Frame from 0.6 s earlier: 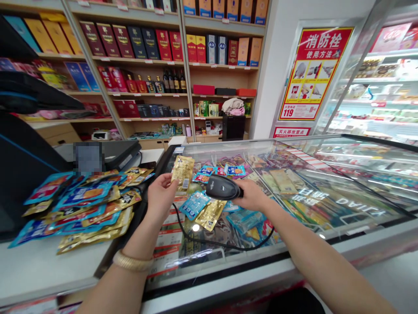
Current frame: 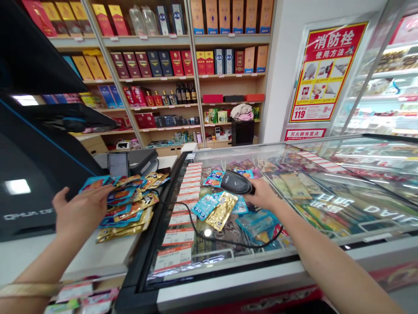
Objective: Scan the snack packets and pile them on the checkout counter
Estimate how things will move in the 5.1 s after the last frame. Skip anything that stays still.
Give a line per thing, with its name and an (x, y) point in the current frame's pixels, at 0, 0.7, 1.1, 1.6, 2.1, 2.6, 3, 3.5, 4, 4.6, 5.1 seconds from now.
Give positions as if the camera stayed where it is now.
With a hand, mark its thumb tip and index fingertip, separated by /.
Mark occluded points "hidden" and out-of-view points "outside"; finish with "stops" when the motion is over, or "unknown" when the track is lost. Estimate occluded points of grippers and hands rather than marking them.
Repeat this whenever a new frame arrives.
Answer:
black barcode scanner: (236, 183) (239, 180) (239, 179) (240, 180) (239, 181) (237, 180) (235, 183) (231, 190) (231, 189) (234, 186) (233, 186)
blue snack packet: (204, 207) (204, 207) (204, 207) (204, 207) (204, 207) (206, 202) (200, 184) (200, 190) (200, 189) (176, 181) (151, 208)
blue and red snack packet: (95, 184) (95, 184) (83, 211) (72, 238) (84, 236) stops
left hand: (103, 193)/(112, 185) (169, 192)/(170, 184) unknown

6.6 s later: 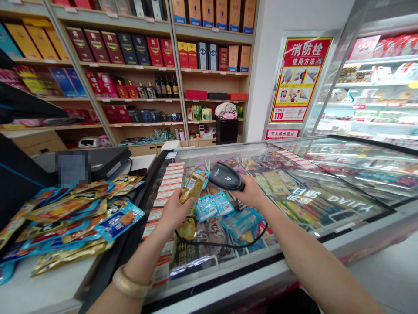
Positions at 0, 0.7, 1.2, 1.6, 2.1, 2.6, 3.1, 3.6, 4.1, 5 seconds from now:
black barcode scanner: (225, 177) (217, 188) (217, 187) (221, 184) (223, 181) (223, 179) (223, 179) (223, 183) (217, 192) (218, 192)
gold snack packet: (193, 188) (191, 186) (190, 186) (121, 184) (123, 190) (125, 210) stops
blue snack packet: (206, 208) (206, 208) (206, 208) (206, 208) (206, 208) (206, 208) (203, 207) (182, 188) (185, 190) (186, 190)
left hand: (193, 198)/(189, 196) (191, 196)/(187, 194) (189, 195)/(185, 194) (140, 190)/(147, 182) (139, 202)/(139, 200) (183, 198)/(181, 188) (202, 207)/(198, 198) (184, 190)/(178, 186) stops
right hand: (229, 191)/(227, 186) (225, 200)/(220, 195) (226, 199)/(222, 194) (228, 197)/(224, 191) (228, 193)/(224, 187) (228, 192)/(224, 184) (228, 192)/(225, 185) (229, 194)/(225, 189) (226, 202)/(224, 197) (227, 201)/(223, 195)

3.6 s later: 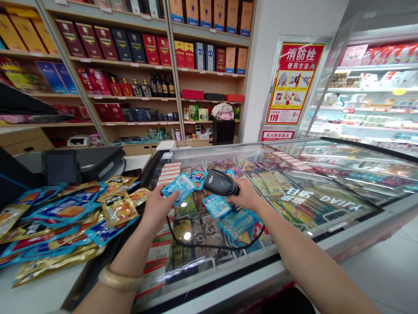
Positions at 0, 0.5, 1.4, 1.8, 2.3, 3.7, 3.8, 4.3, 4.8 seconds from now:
black barcode scanner: (220, 183) (214, 193) (215, 192) (220, 185) (219, 184) (222, 178) (222, 179) (215, 188) (215, 188)
blue snack packet: (179, 188) (182, 191) (183, 191) (157, 183) hidden (115, 198) stops
blue snack packet: (217, 206) (217, 206) (217, 206) (217, 206) (217, 206) (183, 186) stops
left hand: (181, 190)/(175, 186) (180, 193)/(177, 187) (181, 193)/(178, 188) (152, 186)/(149, 181) unknown
right hand: (226, 195)/(223, 189) (223, 203)/(221, 198) (224, 202)/(220, 196) (227, 197)/(222, 190) (227, 195)/(223, 189) (227, 191)/(223, 184) (226, 192)/(224, 187) (224, 200)/(219, 194) (223, 201)/(217, 193)

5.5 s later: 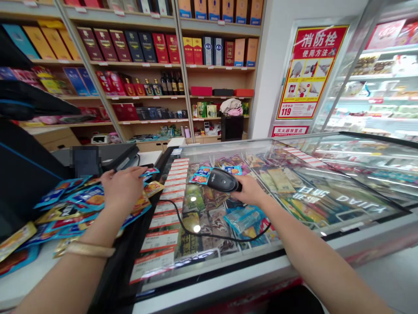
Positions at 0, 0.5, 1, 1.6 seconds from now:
black barcode scanner: (223, 181) (227, 176) stops
blue snack packet: (148, 174) (138, 180) (128, 187) (128, 187)
blue snack packet: (200, 176) (200, 176) (208, 171) (208, 191)
right hand: (229, 192)/(226, 185) (232, 187)/(229, 179) stops

